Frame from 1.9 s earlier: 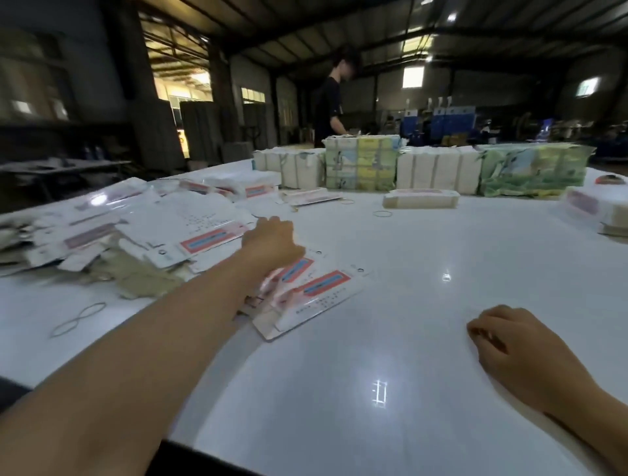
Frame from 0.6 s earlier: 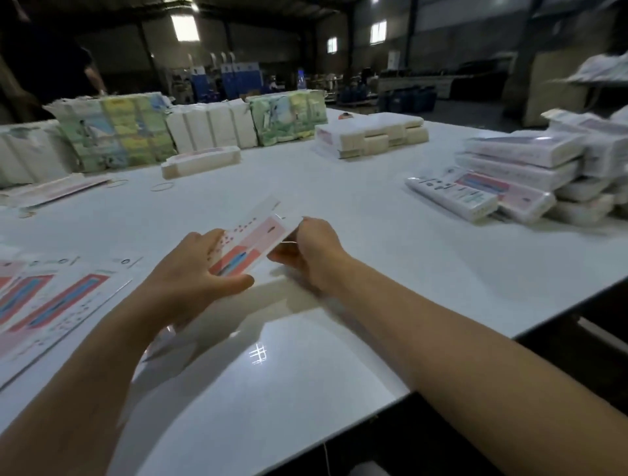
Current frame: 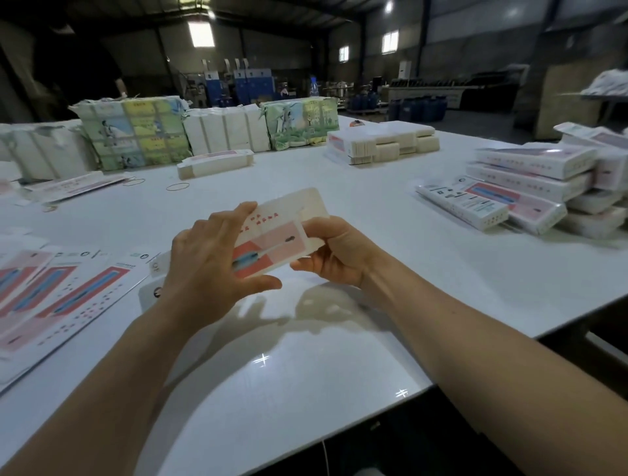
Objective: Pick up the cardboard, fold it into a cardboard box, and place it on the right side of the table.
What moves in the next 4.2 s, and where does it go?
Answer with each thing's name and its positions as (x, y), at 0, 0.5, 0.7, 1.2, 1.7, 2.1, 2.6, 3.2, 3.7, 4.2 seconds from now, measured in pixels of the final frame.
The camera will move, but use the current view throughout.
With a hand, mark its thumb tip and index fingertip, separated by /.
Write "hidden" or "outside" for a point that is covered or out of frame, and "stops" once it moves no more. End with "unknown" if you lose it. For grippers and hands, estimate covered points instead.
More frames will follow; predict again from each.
pink and white cardboard box: (245, 255) (244, 259) (247, 252) (245, 241) (242, 251) (247, 252) (248, 251) (238, 251) (238, 251) (246, 250)
left hand: (279, 278)/(251, 202) (273, 285)/(250, 227) (275, 273)/(249, 219) (279, 250)/(244, 224) (276, 270)/(257, 235) (281, 261)/(253, 238) (283, 256)/(252, 219) (275, 254)/(242, 217) (277, 258)/(242, 213) (280, 254)/(240, 219)
right hand: (287, 232)/(271, 224) (293, 247)/(279, 243) (296, 235)/(282, 232) (294, 219)/(283, 210) (301, 222)/(300, 167) (296, 226)/(286, 189) (278, 216)/(283, 202) (283, 208)/(269, 208) (294, 213)/(262, 208) (287, 222)/(267, 218)

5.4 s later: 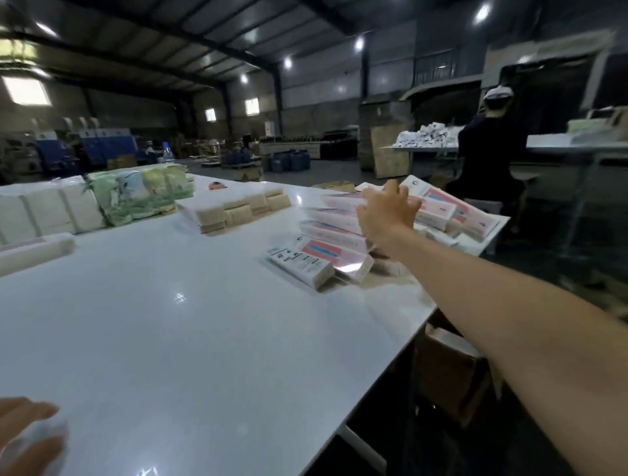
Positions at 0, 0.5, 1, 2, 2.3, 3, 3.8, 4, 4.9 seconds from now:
right hand: (369, 203)/(369, 195) (113, 271)/(99, 264) (29, 426)/(26, 441) (27, 433)/(10, 437) (24, 432)/(11, 437) (86, 313)/(45, 360) (29, 412)/outside (14, 403)/outside (23, 369)/outside

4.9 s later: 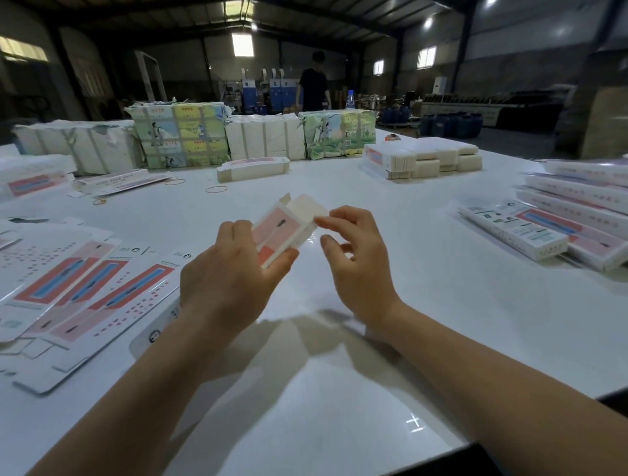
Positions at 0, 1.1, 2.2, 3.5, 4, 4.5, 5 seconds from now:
pink and white cardboard box: (257, 253) (265, 275) (252, 269) (256, 283) (298, 283) (524, 179) (574, 211)
left hand: (294, 248)/(254, 229) (309, 268)/(272, 248) (292, 280)/(264, 238) (288, 283)/(258, 251) (280, 318)/(247, 263) unknown
right hand: (324, 236)/(313, 221) (313, 240)/(320, 229) (315, 235)/(301, 222) (295, 267)/(303, 220) (285, 307)/(277, 239) (497, 194)/(484, 180) (565, 226)/(555, 211)

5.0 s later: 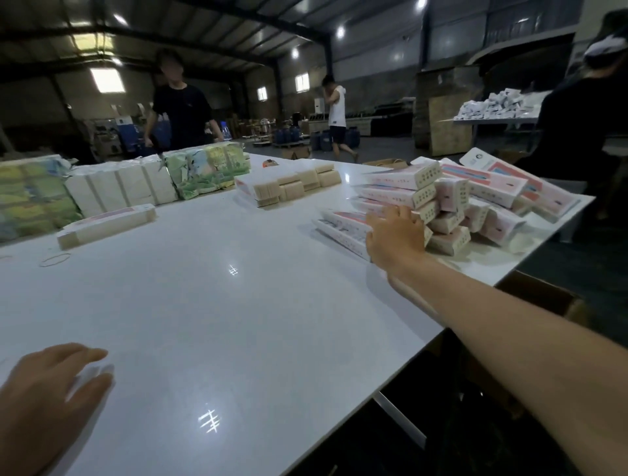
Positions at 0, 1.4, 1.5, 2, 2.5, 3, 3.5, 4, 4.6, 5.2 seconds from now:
pink and white cardboard box: (355, 224) hidden hidden hidden (296, 247) stops
pink and white cardboard box: hidden outside outside outside (26, 392) (36, 390) outside outside (3, 380) outside
left hand: (104, 382)/(97, 371) outside outside outside (45, 369)/(77, 337) (31, 375)/(51, 354) (114, 366)/(72, 293) (124, 390)/(82, 318) (101, 368)/(83, 322) (76, 349)/(45, 331)
right hand: (374, 229)/(369, 217) (101, 381)/(96, 385) (101, 381)/(96, 386) (98, 374)/(96, 381) (62, 368)/(65, 363) (133, 301)/(118, 328) (121, 327)/(93, 314) (113, 348)/(99, 343) (140, 330)/(117, 332) (128, 300)/(106, 289)

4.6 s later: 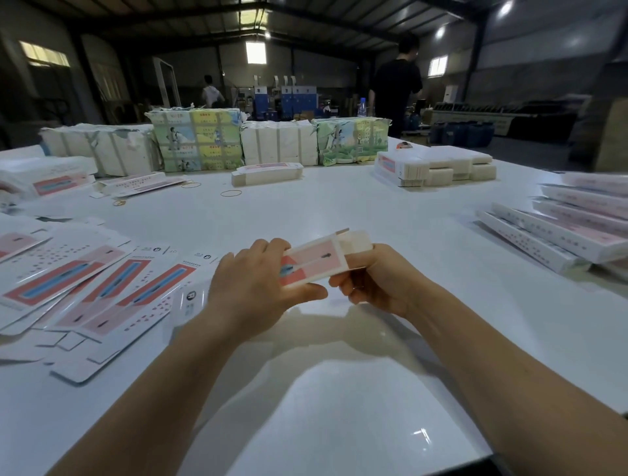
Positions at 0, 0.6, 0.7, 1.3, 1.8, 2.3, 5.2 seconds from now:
pink and white cardboard box: (283, 271) (275, 256) (276, 255) (282, 257) (287, 258) (287, 268) (612, 197)
left hand: (323, 288)/(293, 247) (309, 266)/(275, 244) (313, 270)/(277, 243) (312, 272)/(284, 243) (318, 270)/(286, 240) (320, 280)/(279, 247) (298, 297)/(293, 293)
right hand: (337, 268)/(321, 263) (338, 238)/(324, 223) (338, 236)/(323, 229) (339, 241)/(335, 205) (330, 229)/(365, 205) (327, 239)/(315, 233) (583, 211)/(598, 183)

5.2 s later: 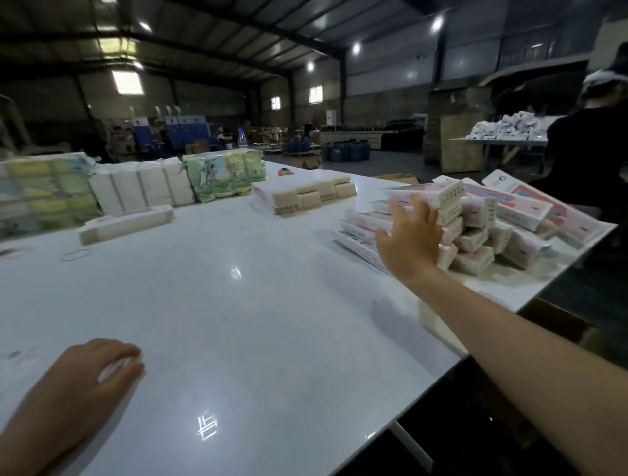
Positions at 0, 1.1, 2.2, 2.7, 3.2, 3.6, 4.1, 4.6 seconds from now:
pink and white cardboard box: (375, 222) hidden (351, 240) stops
pink and white cardboard box: hidden outside (87, 349) (32, 361) outside outside outside outside
left hand: (137, 373)/(137, 368) outside (80, 362)/(131, 311) (122, 369)/(112, 311) (138, 373)/(80, 312) (132, 371)/(84, 341) (107, 357)/(66, 330) (113, 354)/(70, 333)
right hand: (384, 226)/(390, 202) (152, 374)/(139, 381) (155, 347)/(138, 333) (152, 321)/(136, 315) (126, 341)/(105, 332) (142, 342)/(126, 343) (176, 294)/(163, 292) (134, 331)/(101, 325)

